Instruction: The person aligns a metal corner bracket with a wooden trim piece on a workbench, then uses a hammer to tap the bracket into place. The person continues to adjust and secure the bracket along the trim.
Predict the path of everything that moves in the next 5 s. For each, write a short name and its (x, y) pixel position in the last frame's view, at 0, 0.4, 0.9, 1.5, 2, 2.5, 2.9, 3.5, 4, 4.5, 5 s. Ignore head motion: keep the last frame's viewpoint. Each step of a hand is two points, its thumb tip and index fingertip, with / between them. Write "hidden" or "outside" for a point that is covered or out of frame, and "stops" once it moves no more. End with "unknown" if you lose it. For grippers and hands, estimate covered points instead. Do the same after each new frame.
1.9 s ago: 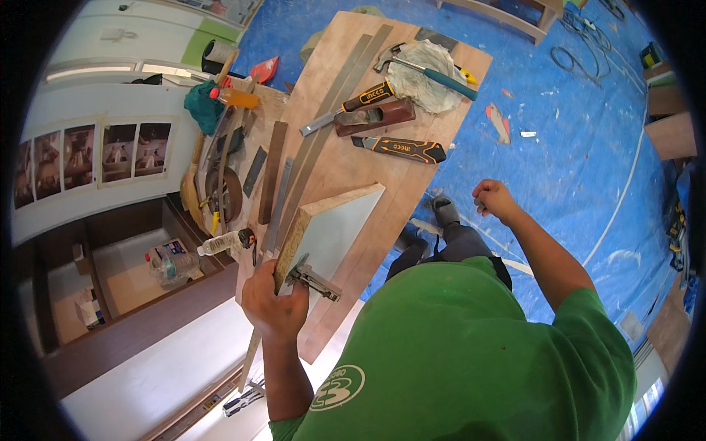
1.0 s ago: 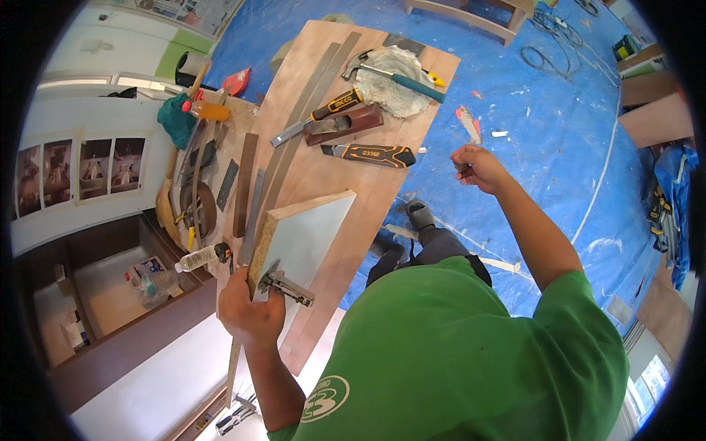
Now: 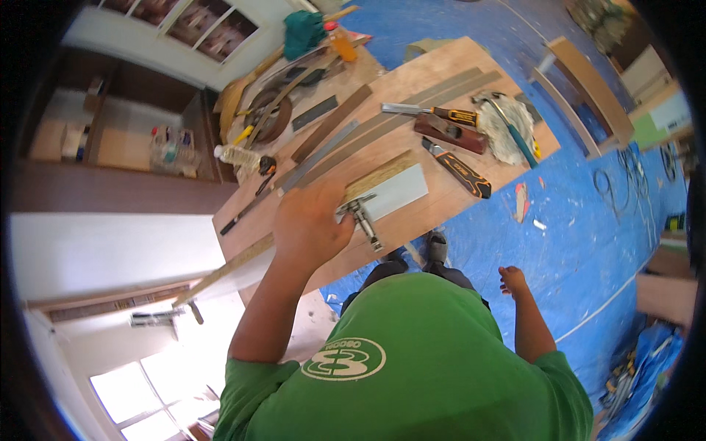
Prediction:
white cabinet door panel with hinges: (303, 232) (281, 249) (265, 257) (264, 261) (275, 252) (292, 230) (285, 238) (289, 235) (332, 221) stops
left hand: (344, 214)/(342, 187) (359, 208)/(352, 183) (350, 207)/(341, 189) (326, 221)/(301, 206) (290, 270)/(294, 271) (269, 282)/(269, 278) (266, 279)/(268, 276) (267, 278)/(268, 274) (280, 287)/(289, 293) (294, 304)/(301, 303) (281, 297)/(294, 304)
right hand: (498, 268)/(499, 276) (506, 251)/(507, 254) (430, 192)/(421, 196) (385, 214)/(379, 199) (391, 210)/(382, 195) (405, 186)/(409, 184) (420, 172)/(428, 172) (429, 173)/(434, 171) (440, 176)/(441, 175) (431, 181)/(432, 178) (438, 179)/(439, 173)

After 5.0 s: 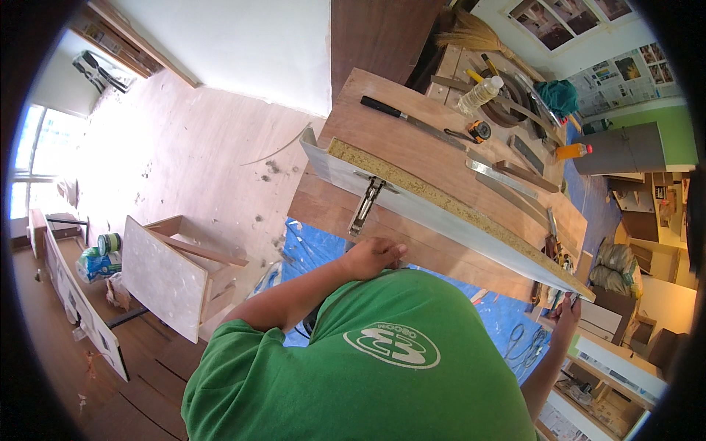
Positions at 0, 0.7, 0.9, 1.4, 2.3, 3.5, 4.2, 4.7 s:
white cabinet door panel with hinges: (449, 218) (438, 220) (438, 219) (437, 219) (449, 220) (446, 217) (447, 217) (467, 228)
left hand: (403, 252)/(394, 263) (218, 396)/(264, 394) unknown

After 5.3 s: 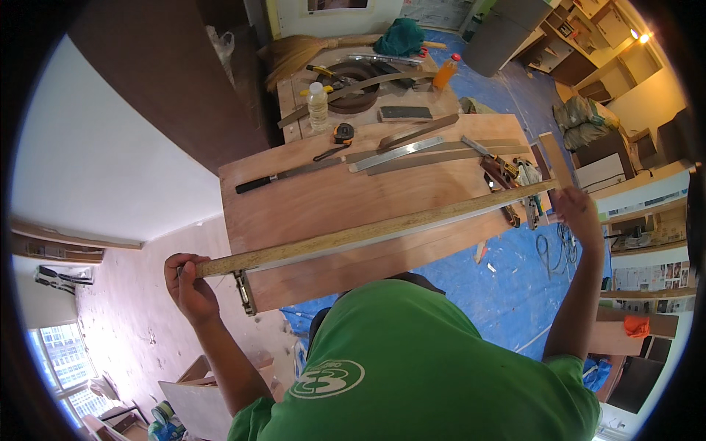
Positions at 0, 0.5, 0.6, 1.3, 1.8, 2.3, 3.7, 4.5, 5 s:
white cabinet door panel with hinges: (375, 234) (391, 235) (392, 238) (365, 246) (353, 255) (349, 252) (385, 233) (402, 224) (408, 223)
long dark wood-grain edge strip: (353, 87) (353, 87) (353, 87) (353, 87) (348, 94) (357, 91) outside outside outside
left hand: (186, 265)/(185, 257) (172, 267)/(171, 262) (169, 269)/(168, 264) (176, 271)/(176, 266) (183, 276)/(182, 272) (185, 278)/(184, 274) (191, 270)/(197, 252) (198, 253)/(202, 245) (203, 255)/(208, 249)
right hand: (557, 193)/(558, 203) (544, 124)/(548, 133) (539, 117)/(543, 124) (389, 86)/(390, 83) (361, 91)/(356, 83) (361, 88)/(358, 79) outside unknown

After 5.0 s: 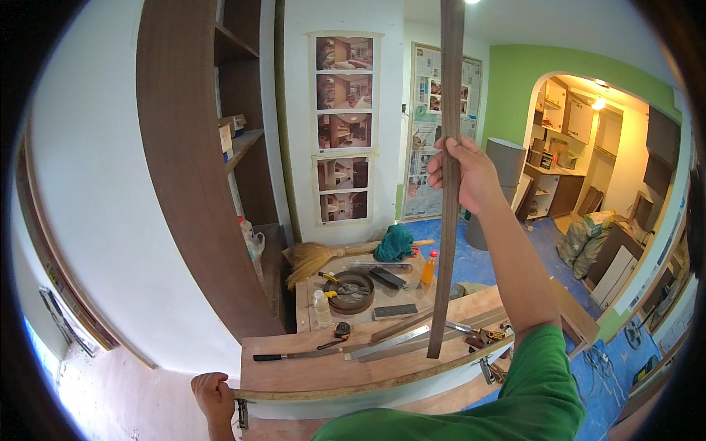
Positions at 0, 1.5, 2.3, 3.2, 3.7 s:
white cabinet door panel with hinges: (381, 394) (385, 394) (371, 396) (311, 395) (290, 400)
long dark wood-grain edge strip: (451, 165) (431, 188) (400, 280) (293, 354) (284, 375)
left hand: (219, 384)/(224, 382) (215, 380)/(221, 379) (209, 384)/(215, 381) (211, 387)/(217, 374) (220, 386)/(214, 366)
right hand: (450, 138)/(440, 145) (396, 162)/(389, 168) (373, 269)/(359, 263) (333, 357)/(320, 335) (325, 383)/(307, 357)

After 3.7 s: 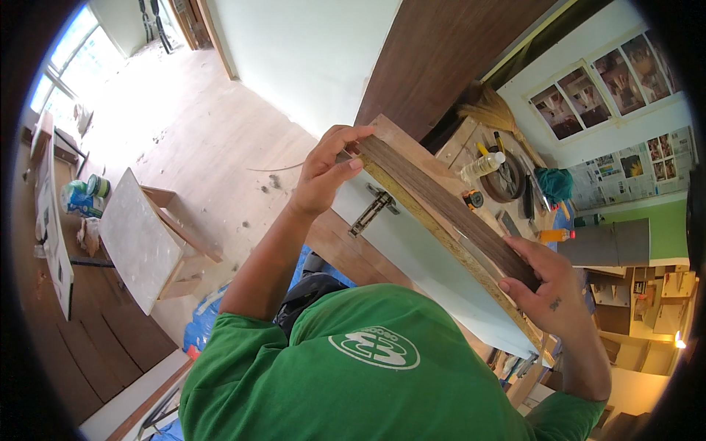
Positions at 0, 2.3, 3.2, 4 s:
white cabinet door panel with hinges: (436, 254) (429, 238) (405, 222) hidden
long dark wood-grain edge strip: (496, 248) (667, 259) (437, 204) (432, 202)
left hand: (359, 164)/(373, 134) (366, 183)/(369, 149) (362, 192)/(374, 155) unknown
right hand: (505, 287)/(511, 241) (663, 287)/(659, 258) (413, 216)/(419, 179) (408, 211)/(413, 179)

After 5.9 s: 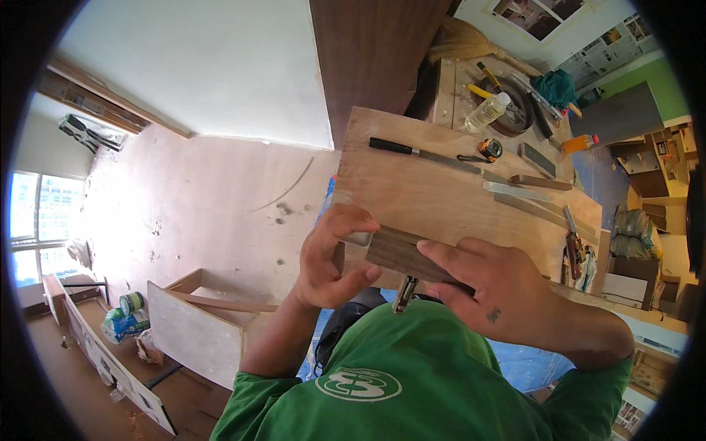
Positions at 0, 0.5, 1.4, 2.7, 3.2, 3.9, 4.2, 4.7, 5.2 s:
white cabinet door panel with hinges: (474, 270) (469, 257) (462, 261) (468, 276) (466, 277) (469, 273) (471, 273) (468, 265) (464, 260)
long dark wood-grain edge strip: (450, 273) (435, 280) (439, 285) (452, 270) (452, 266) (454, 258) (456, 258) (449, 259) (445, 258)
left hand: (376, 271)/(372, 225) (371, 282)/(370, 232) (370, 282)/(369, 236) (380, 270)/(378, 228) (384, 267)/(380, 224) (374, 263)/(381, 219) (381, 243)/(386, 218) (376, 236)/(380, 227) (378, 238)/(379, 226)
right hand: (435, 296)/(425, 245) (432, 307)/(422, 255) (432, 309)/(421, 256) (444, 291)/(432, 242) (446, 286)/(433, 236) (450, 279)/(436, 230) (449, 279)/(436, 229) (443, 283)/(430, 232) (443, 285)/(427, 231)

